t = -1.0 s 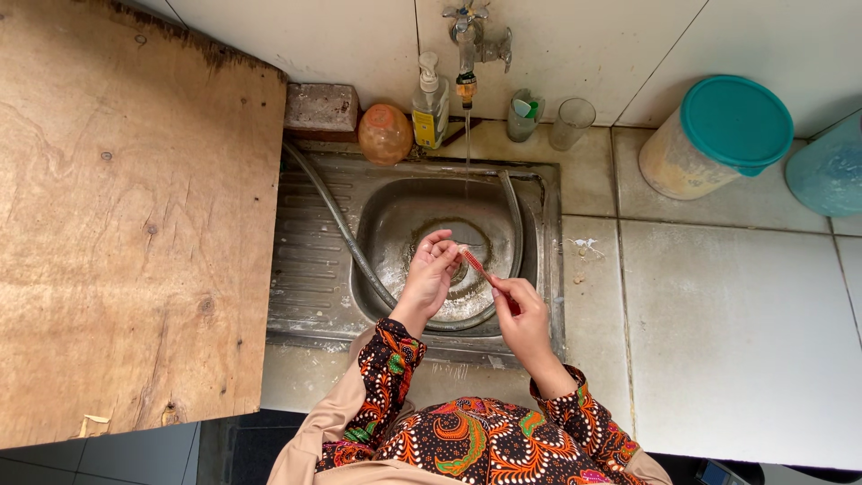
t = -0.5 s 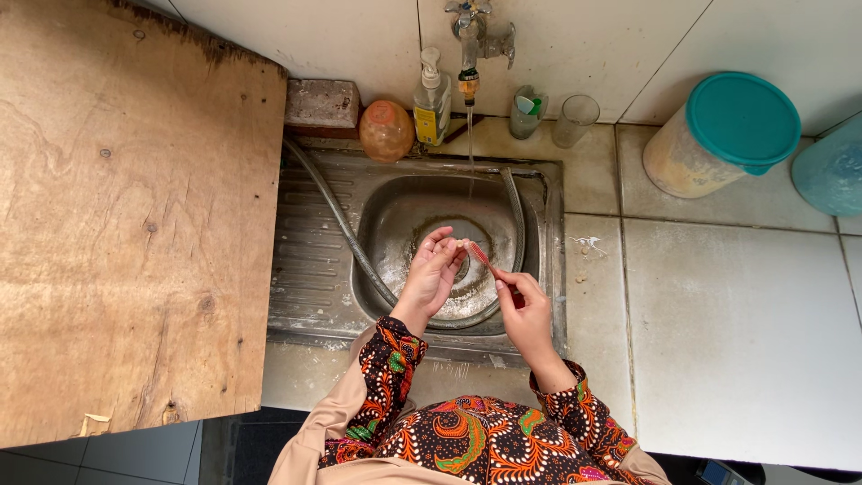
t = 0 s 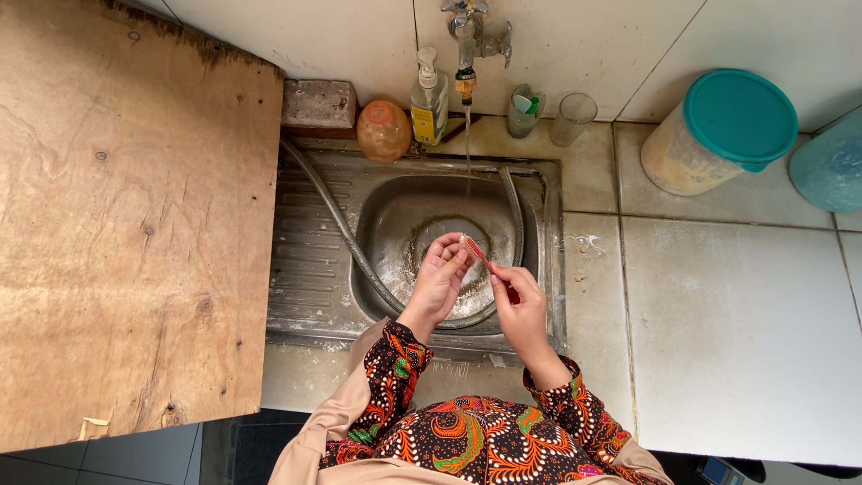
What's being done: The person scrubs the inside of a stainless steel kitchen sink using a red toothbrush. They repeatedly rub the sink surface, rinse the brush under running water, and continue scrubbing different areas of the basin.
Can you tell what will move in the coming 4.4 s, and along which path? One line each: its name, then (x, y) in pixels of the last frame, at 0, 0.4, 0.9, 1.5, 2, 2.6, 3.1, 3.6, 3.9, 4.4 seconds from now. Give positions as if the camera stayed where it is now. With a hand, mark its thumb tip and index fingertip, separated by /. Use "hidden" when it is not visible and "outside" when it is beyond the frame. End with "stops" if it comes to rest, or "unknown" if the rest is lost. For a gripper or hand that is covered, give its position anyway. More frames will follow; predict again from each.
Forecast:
red toothbrush: (489, 267) (486, 267) (496, 266) (488, 271) (487, 220) (466, 142) (497, 236) (538, 308) (542, 310) (536, 315)
small pale shell-like piece: (462, 241) (459, 241) (460, 245) (451, 243) (448, 224) (450, 167) (492, 168) hidden hidden hidden
left hand: (459, 250)/(457, 236) (455, 249)/(454, 235) (448, 244)/(447, 232) (439, 242)/(437, 229) (440, 223)/(444, 211) (444, 163)/(448, 159) (499, 174)/(497, 165) (568, 231)/(569, 222) (567, 225)/(570, 217) (570, 252)/(583, 248)
right hand: (493, 279)/(490, 269) (493, 281)/(490, 271) (503, 282)/(501, 270) (494, 282)/(492, 274) (490, 229)/(487, 231) (465, 145)/(464, 155) (500, 241)/(500, 242) (514, 297)/(514, 288) (517, 300)/(516, 290) (510, 309)/(513, 301)

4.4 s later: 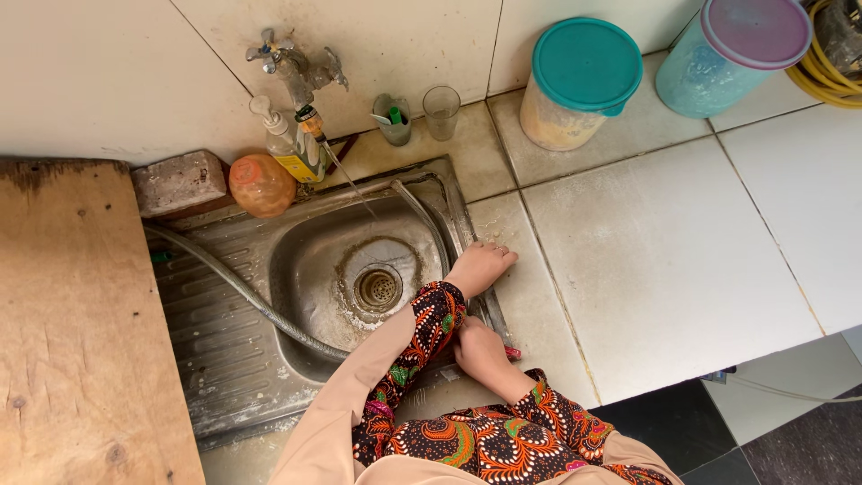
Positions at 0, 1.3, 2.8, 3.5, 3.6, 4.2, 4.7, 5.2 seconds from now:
red toothbrush: (485, 338) (380, 201) (389, 298) (381, 317) (383, 312) (376, 211) (358, 177) (319, 59)
small pale shell-like piece: hidden (355, 191) (351, 279) (362, 284) (365, 280) hidden hidden hidden
left hand: (499, 264)/(510, 256) (352, 191)/(343, 186) (336, 282)/(344, 262) (356, 291)/(357, 278) (362, 292)/(361, 281) (356, 244)/(354, 238) (355, 179)/(357, 175) (331, 199)/(333, 190)
right hand: (458, 341)/(459, 331) (385, 209)/(383, 201) (398, 313)/(391, 299) (388, 331)/(383, 318) (387, 324)/(383, 311) (367, 199)/(368, 210) (356, 180)/(363, 180) (270, 74)/(290, 60)

